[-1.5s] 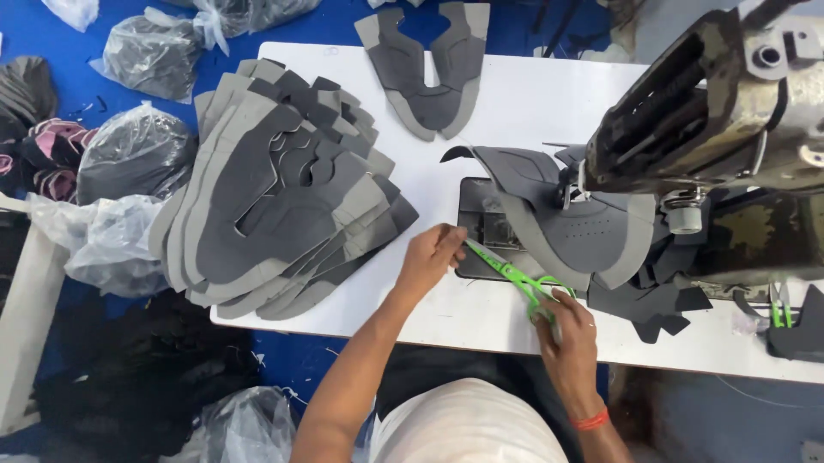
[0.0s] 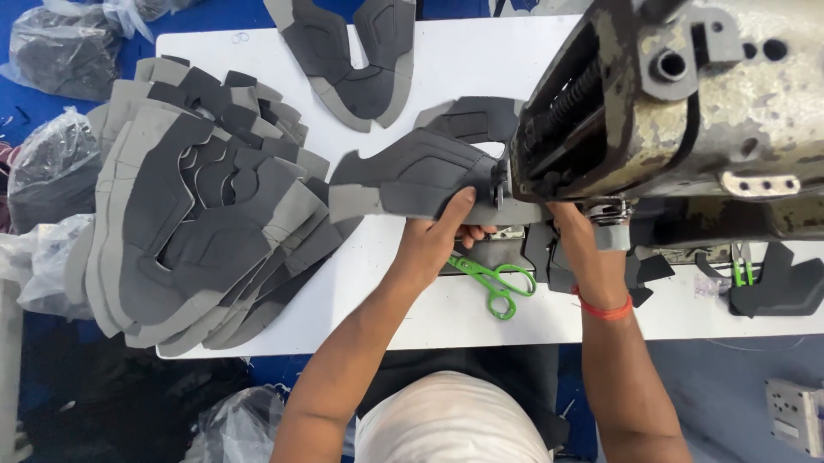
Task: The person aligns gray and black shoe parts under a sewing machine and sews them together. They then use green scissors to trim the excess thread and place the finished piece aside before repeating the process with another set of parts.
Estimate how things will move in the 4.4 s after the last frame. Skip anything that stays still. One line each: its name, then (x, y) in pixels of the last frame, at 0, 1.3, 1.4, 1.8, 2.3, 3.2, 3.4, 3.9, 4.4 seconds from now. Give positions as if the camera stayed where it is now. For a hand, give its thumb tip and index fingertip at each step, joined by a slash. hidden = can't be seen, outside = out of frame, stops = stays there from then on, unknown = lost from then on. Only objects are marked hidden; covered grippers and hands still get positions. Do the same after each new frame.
gray and black shoe upper: (444, 174) (460, 185) (460, 185) (460, 185) (460, 185) (460, 185) (460, 185) (460, 185) (476, 169)
small black overlay piece: hidden hidden hidden hidden (598, 280) (602, 285) (601, 281) (617, 296) (547, 297)
left hand: (472, 192)/(485, 205) (467, 311)/(464, 305) (468, 313)/(465, 309) (474, 319)/(470, 316) (475, 313)/(472, 308) (469, 325)/(465, 322) (469, 323)/(465, 321) (433, 246)/(459, 242) (440, 166)/(464, 194)
right hand: (555, 189)/(555, 194) (585, 205)/(582, 215) (586, 206)/(586, 208) (531, 332)/(527, 325) (577, 350)/(581, 338) (614, 292)/(644, 273) (615, 290)/(646, 273) (645, 309)/(657, 287) (574, 328)/(574, 320)

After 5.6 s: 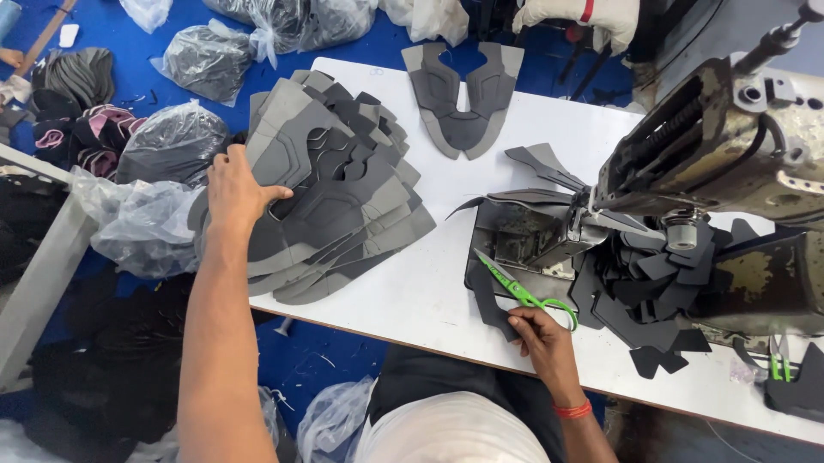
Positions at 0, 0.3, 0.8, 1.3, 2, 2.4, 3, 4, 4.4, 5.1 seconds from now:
gray and black shoe upper: (296, 190) (294, 186) (386, 250) (556, 325) (567, 312) (559, 312) (560, 314) (542, 312) (542, 313) (547, 317)
small black overlay piece: (491, 302) (488, 301) (475, 324) (507, 325) (558, 328) (551, 322) (551, 319) (529, 314) (531, 315) (534, 325)
left hand: (288, 194)/(240, 155) (285, 168)/(259, 160) (349, 232)/(345, 205) (501, 323)/(506, 288) (531, 316)/(542, 311) (532, 323)/(535, 311) (544, 340)/(541, 309) (523, 333)/(521, 312) (523, 339)/(522, 314) (531, 364)/(530, 348)
right hand: (513, 321)/(510, 314) (509, 329)/(507, 312) (492, 352)/(490, 333) (589, 385)/(591, 371) (570, 374)/(577, 348) (544, 368)/(552, 341) (540, 367)/(550, 339) (549, 362)/(560, 332) (547, 368)/(558, 336) (547, 374)/(562, 341)

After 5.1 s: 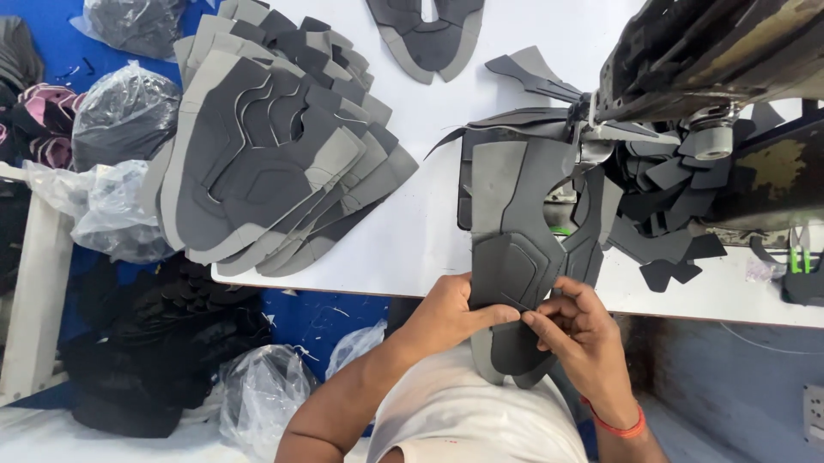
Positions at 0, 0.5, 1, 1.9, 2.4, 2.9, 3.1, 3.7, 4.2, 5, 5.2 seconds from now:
gray and black shoe upper: (530, 257) (525, 256) (560, 254) (561, 258) (537, 249) (537, 255) (538, 254) (540, 259) (547, 260) (567, 249) (565, 246)
small black overlay piece: (515, 270) (495, 242) (498, 241) (500, 244) (502, 246) (518, 259) (522, 261) (528, 267) (533, 269) (558, 266) (556, 253)
left hand: (513, 316)/(512, 296) (515, 286)/(515, 273) (518, 284)/(512, 265) (520, 288)/(516, 268) (521, 284)/(518, 266) (532, 300)/(529, 281) (534, 303)/(528, 279) (514, 261)/(501, 256) (515, 249)/(489, 262) (540, 234)/(533, 243) (541, 222)/(527, 233)
right hand: (535, 319)/(548, 282) (595, 289)/(605, 255) (589, 299)/(603, 275) (596, 299)/(613, 269) (591, 285)/(664, 250) (552, 302)/(554, 283) (554, 303)/(560, 286) (550, 308)/(558, 294) (551, 313)/(563, 295) (575, 321)/(588, 301) (583, 302)/(594, 281)

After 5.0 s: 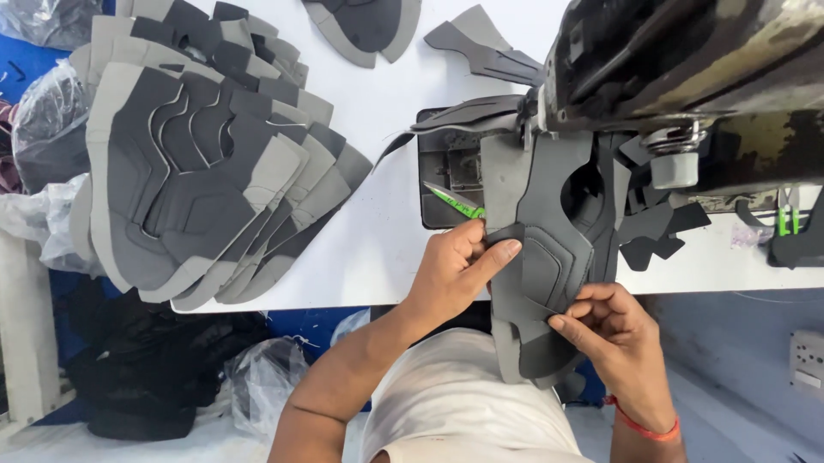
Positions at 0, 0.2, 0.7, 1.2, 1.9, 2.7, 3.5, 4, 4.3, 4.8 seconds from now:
gray and black shoe upper: (547, 251) (545, 247) (540, 216) (544, 205) (541, 195) (500, 192) (487, 204) (487, 204) (485, 190) (507, 180)
small black overlay piece: (538, 270) (536, 255) (534, 210) (535, 186) (534, 166) (515, 161) (507, 153) (512, 153) (489, 120) (491, 89)
left hand: (514, 246)/(507, 252) (514, 230)/(501, 241) (514, 181)/(505, 195) (521, 188)/(476, 135) (517, 173)/(485, 112) (486, 161)/(493, 94) (499, 182)/(496, 108) (495, 186)/(502, 106) (494, 170)/(511, 91) (503, 141)/(506, 65)
right hand: (561, 322)/(573, 299) (568, 302)/(579, 278) (564, 268)/(578, 242) (561, 240)/(577, 219) (559, 201)/(576, 177) (522, 192)/(548, 187) (575, 158)/(626, 126) (566, 159)/(577, 154) (570, 146)/(568, 147) (588, 248)/(514, 312)

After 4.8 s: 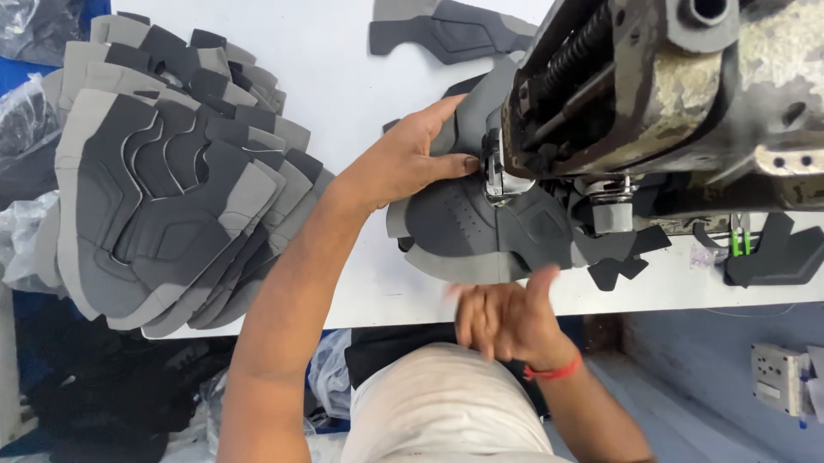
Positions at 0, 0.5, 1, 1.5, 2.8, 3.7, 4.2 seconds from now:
large green scissors: (479, 241) (479, 241) (479, 241) (479, 241) (472, 256) (407, 290) (398, 286)
gray and black shoe upper: (457, 39) (457, 39) (457, 39) (457, 39) (391, 31) (353, 184) (348, 186)
gray and black shoe upper: (487, 212) (489, 216) (498, 208) (494, 200) (510, 194) stops
small black overlay piece: (470, 129) (468, 126) (441, 138) (430, 146) (442, 153) stops
left hand: (483, 172)/(486, 97) (471, 165)/(476, 134) (471, 190)/(455, 150) (467, 180)/(444, 144) (429, 88)/(416, 68) (356, 239)/(338, 173) (353, 239)/(317, 171)
right hand: (566, 273)/(496, 336) (504, 242)/(500, 232) (561, 204)/(564, 197) (562, 183)/(558, 182) (490, 292)/(505, 285) (424, 326)/(443, 319) (414, 320)/(425, 317)

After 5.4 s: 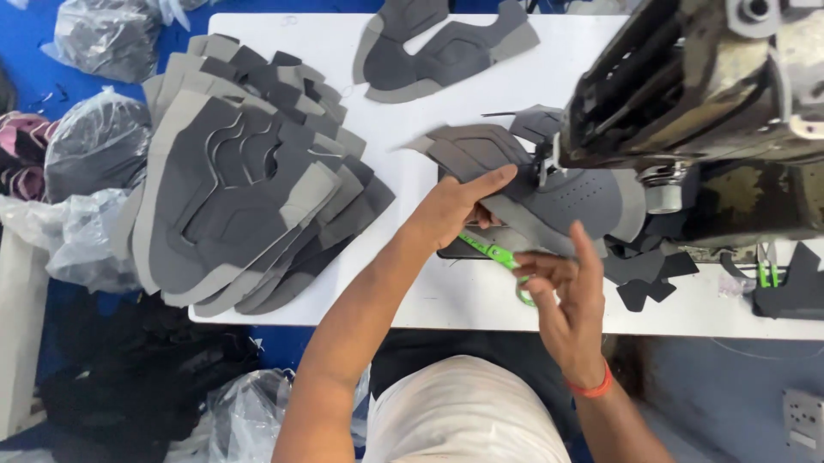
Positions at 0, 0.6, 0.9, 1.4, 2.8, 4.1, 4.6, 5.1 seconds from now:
gray and black shoe upper: (541, 193) (505, 172) (496, 161) (482, 141) (499, 159) stops
gray and black shoe upper: (221, 203) (221, 203) (221, 203) (221, 203) (221, 203) (221, 203) (227, 196) (211, 190)
small black overlay piece: (479, 154) (483, 166) (473, 153) (474, 141) (494, 166) stops
small black overlay piece: hidden hidden hidden (635, 268) (635, 268) (633, 290) (594, 286) (506, 307)
left hand: (504, 167)/(502, 210) (522, 189)/(524, 198) (514, 168)/(520, 179) (513, 152)/(519, 175) (494, 304)/(489, 302) (477, 306)/(479, 299) (221, 211)/(153, 192) (182, 207)/(125, 190)
right hand: (523, 283)/(566, 231) (582, 220)/(604, 182) (581, 196)/(594, 173) (561, 249)/(570, 224) (624, 283)/(621, 277) (659, 281)/(683, 267) (619, 298)/(619, 297) (544, 337)/(532, 318)

